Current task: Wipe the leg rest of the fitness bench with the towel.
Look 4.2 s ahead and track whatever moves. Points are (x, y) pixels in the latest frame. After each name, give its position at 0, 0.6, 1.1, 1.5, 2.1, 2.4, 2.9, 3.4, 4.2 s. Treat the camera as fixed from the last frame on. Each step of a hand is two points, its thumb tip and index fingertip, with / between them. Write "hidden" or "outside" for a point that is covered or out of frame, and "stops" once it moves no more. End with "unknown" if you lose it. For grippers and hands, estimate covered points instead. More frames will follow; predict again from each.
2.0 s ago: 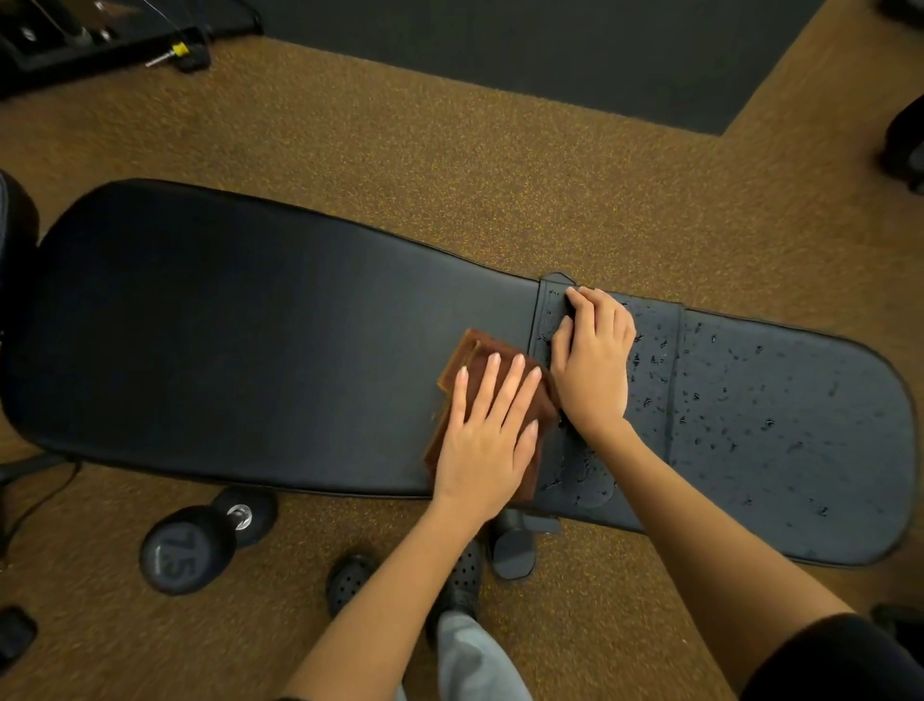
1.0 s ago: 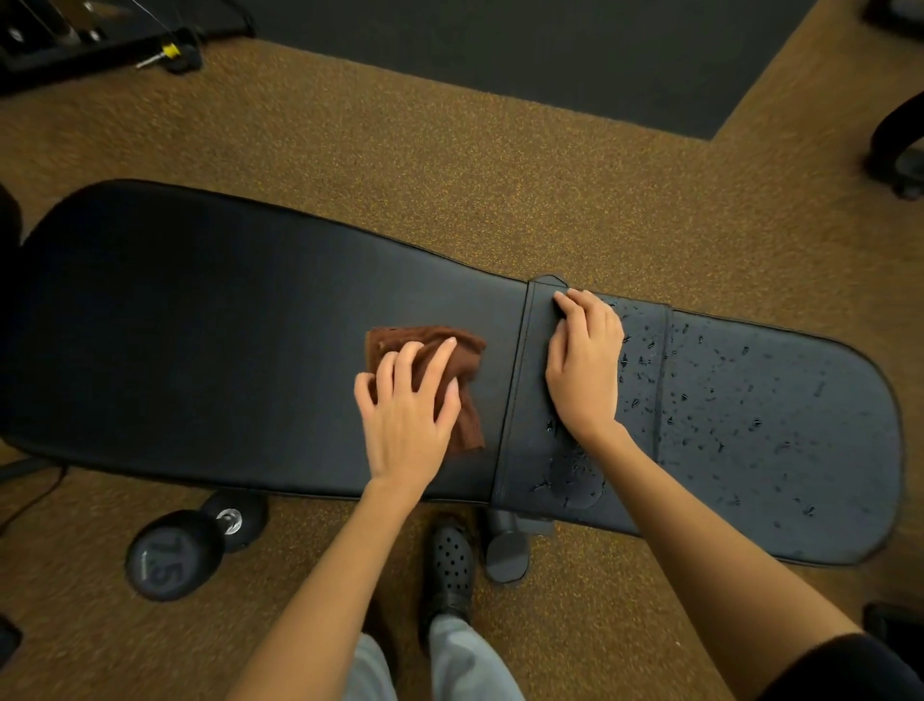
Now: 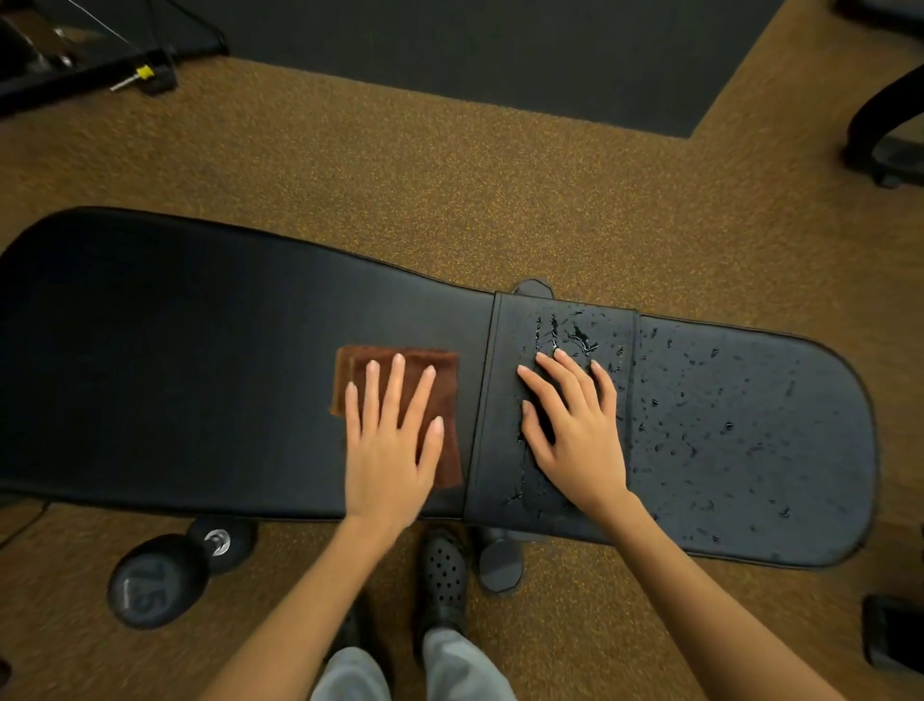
brown towel: (400, 415) (441, 353) (517, 364) (505, 367) (585, 370) (538, 355) (513, 345) (501, 458) (510, 373)
left hand: (434, 418)/(421, 370) (473, 354)/(466, 307) (497, 326)/(502, 290) (451, 331)/(451, 295) (458, 352)/(454, 311) (455, 351)/(453, 310) (443, 341)/(446, 301) (453, 335)/(452, 298) (456, 320)/(460, 285)
right hand: (529, 399)/(529, 364) (535, 397)/(535, 362) (547, 359)/(536, 333) (471, 328)/(473, 301) (546, 335)/(557, 292) (501, 308)/(518, 291) (475, 323)/(486, 284) (459, 498)/(457, 429) (456, 368)/(477, 313)

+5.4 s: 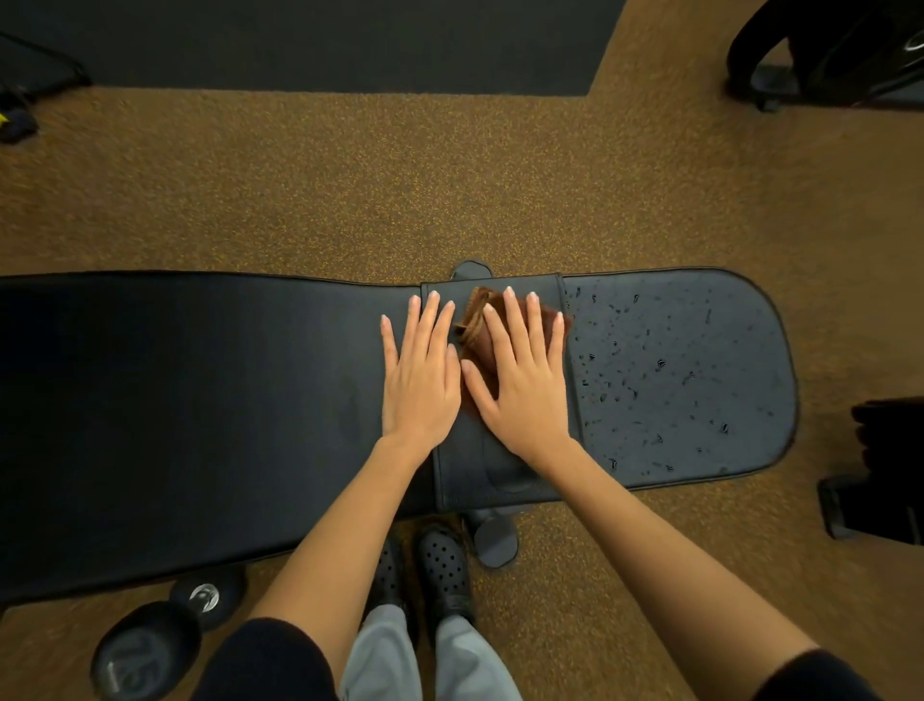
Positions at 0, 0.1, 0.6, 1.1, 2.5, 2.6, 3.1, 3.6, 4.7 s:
brown towel: (513, 351) (517, 352) (517, 345) (520, 325) (589, 306) (580, 304) (575, 314) (592, 324) (610, 302)
left hand: (448, 346)/(443, 302) (450, 346)/(446, 304) (456, 345)/(436, 297) (460, 347)/(434, 295) (515, 346)/(498, 306) (514, 348)/(497, 307) (514, 348)/(500, 308) stops
right hand: (471, 357)/(496, 305) (474, 357)/(500, 300) (487, 343)/(492, 291) (488, 313)/(500, 271) (576, 298)/(576, 260) (563, 289)/(568, 263) (547, 305)/(558, 276) (570, 318)/(574, 290) (590, 290)/(593, 267)

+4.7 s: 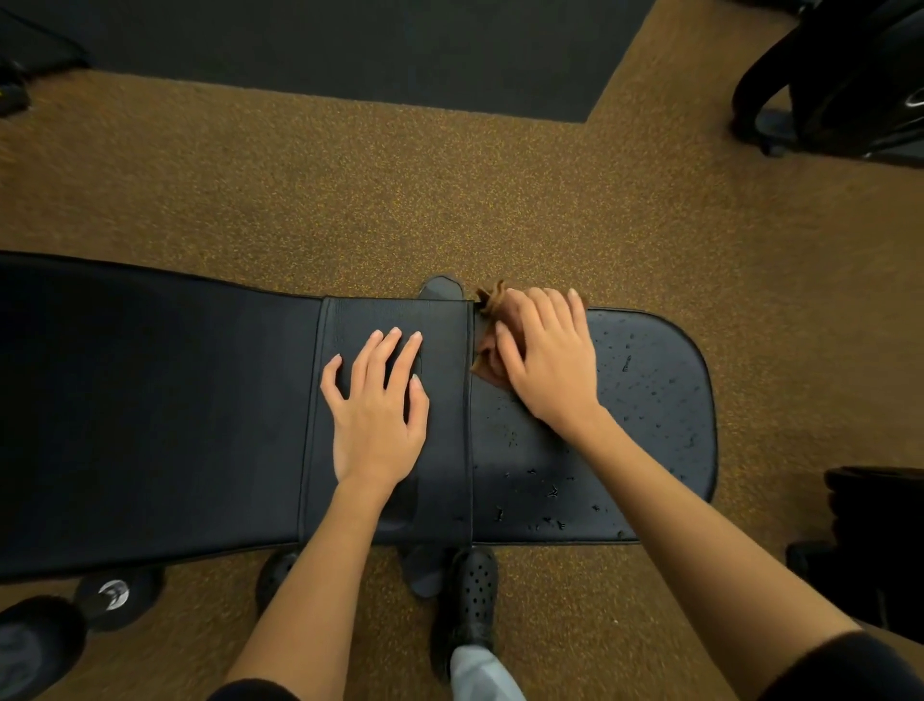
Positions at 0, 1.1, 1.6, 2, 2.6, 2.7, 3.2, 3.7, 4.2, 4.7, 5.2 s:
brown towel: (527, 337) (499, 350) (467, 416) (490, 418) (478, 394) (490, 402) (468, 471) (490, 442) (513, 464) (511, 440) (520, 406)
left hand: (410, 377)/(409, 337) (411, 378)/(410, 335) (400, 383)/(409, 336) (504, 384)/(504, 344) (531, 401)/(517, 347) (537, 415)/(534, 362) (515, 504)/(519, 447) (522, 454)/(537, 410) (539, 504)/(561, 451) (550, 451)/(548, 395) (560, 411)/(562, 358)
right hand: (504, 322)/(516, 298) (472, 349)/(477, 312) (476, 382)/(466, 347) (612, 345)/(605, 324) (608, 354)/(606, 323) stops

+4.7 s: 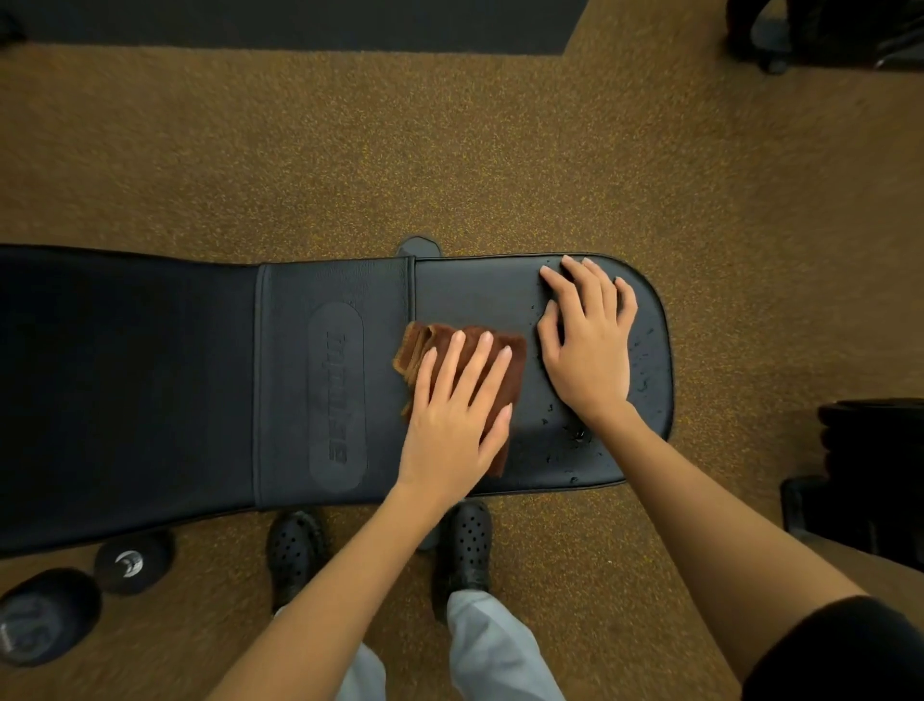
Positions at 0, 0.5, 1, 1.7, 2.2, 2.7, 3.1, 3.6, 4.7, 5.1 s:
brown towel: (461, 396) (468, 361) (478, 439) (534, 401) (543, 412) (550, 300) (534, 387) (546, 381) (577, 295) (551, 305)
left hand: (500, 404)/(496, 348) (509, 363)/(509, 309) (530, 448)/(515, 393) (586, 406)/(584, 359) (530, 358)/(507, 342) (500, 313)/(508, 286) (479, 384)/(481, 359) (455, 349)/(465, 297) (458, 346)/(465, 299) (456, 343)/(459, 295)
right hand: (557, 301)/(555, 269) (558, 300)/(559, 269) (558, 304)/(556, 273) (603, 328)/(589, 301) (556, 375)/(573, 354) (583, 313)/(590, 292) (542, 386)/(549, 369) (507, 360)/(529, 298) (549, 269)/(565, 250) (527, 295)/(530, 253)

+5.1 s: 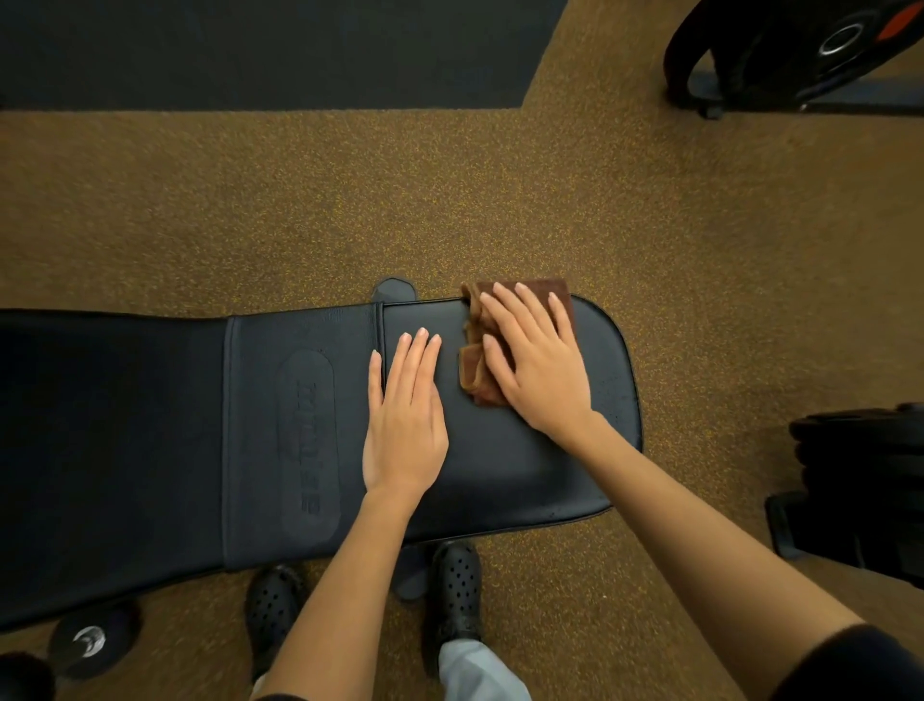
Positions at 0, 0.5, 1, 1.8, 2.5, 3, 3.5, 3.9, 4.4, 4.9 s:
brown towel: (517, 343) (489, 333) (510, 334) (553, 423) (498, 423) (465, 359) (487, 473) (462, 408) (487, 444) (481, 367)
left hand: (426, 385)/(427, 337) (441, 382)/(425, 334) (443, 384)/(427, 334) (447, 386)/(441, 343) (456, 386)/(446, 337) (508, 375)/(489, 315) (525, 519)/(525, 449) (504, 420)/(479, 363) (518, 479)/(511, 410) (522, 380)/(497, 326)
right hand: (492, 334)/(493, 294) (448, 309)/(459, 293) (478, 320)/(488, 291) (530, 434)/(531, 376) (512, 399)/(491, 366) (588, 374)/(580, 331) (584, 374)/(579, 334) (585, 374)/(578, 333) (589, 372)/(581, 341) (585, 370)/(577, 342)

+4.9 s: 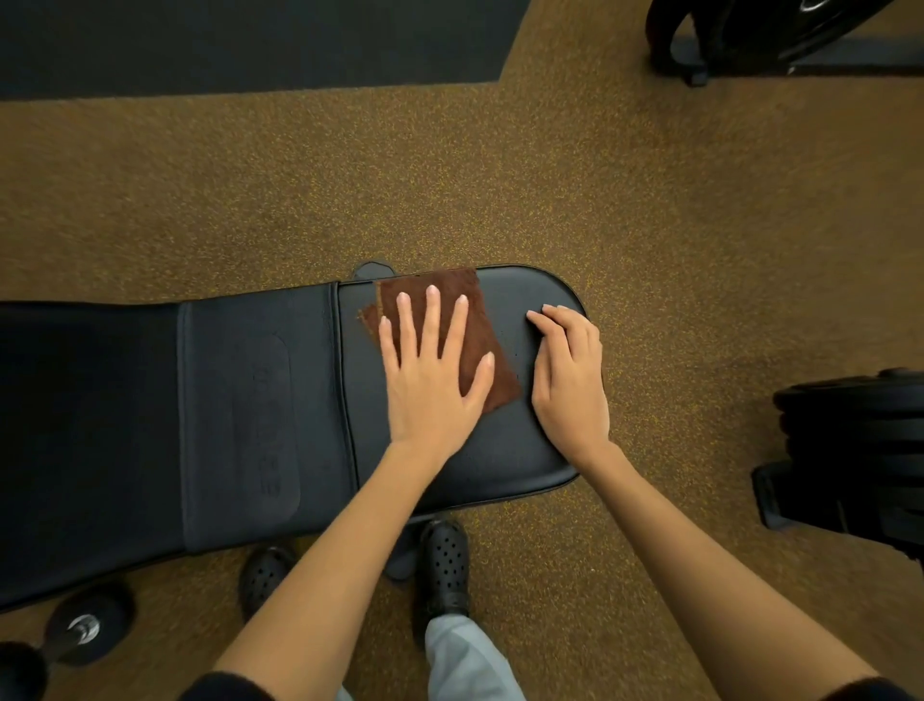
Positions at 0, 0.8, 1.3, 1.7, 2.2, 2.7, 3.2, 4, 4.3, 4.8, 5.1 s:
brown towel: (440, 344) (495, 396) (520, 317) (553, 346) (551, 418) (540, 392) (550, 380) (549, 416) (471, 458) (410, 466) (424, 365)
left hand: (482, 356)/(456, 302) (419, 359)/(411, 314) (420, 360)/(408, 314) (421, 361)/(410, 317) (424, 362)/(412, 318) (432, 368)/(425, 320) (430, 394)/(421, 344) (380, 421)/(392, 371) (354, 423)/(364, 369) (352, 440)/(355, 387) (327, 428)/(329, 375)
right hand: (545, 343)/(537, 315) (449, 389)/(464, 331) (490, 293)/(509, 256) (555, 328)/(584, 293) (538, 411)/(575, 374) (507, 382)/(531, 334) (529, 375)/(546, 322) (535, 414)/(564, 369) (441, 461)/(471, 406) (380, 475)/(383, 411) (389, 365)/(422, 312)

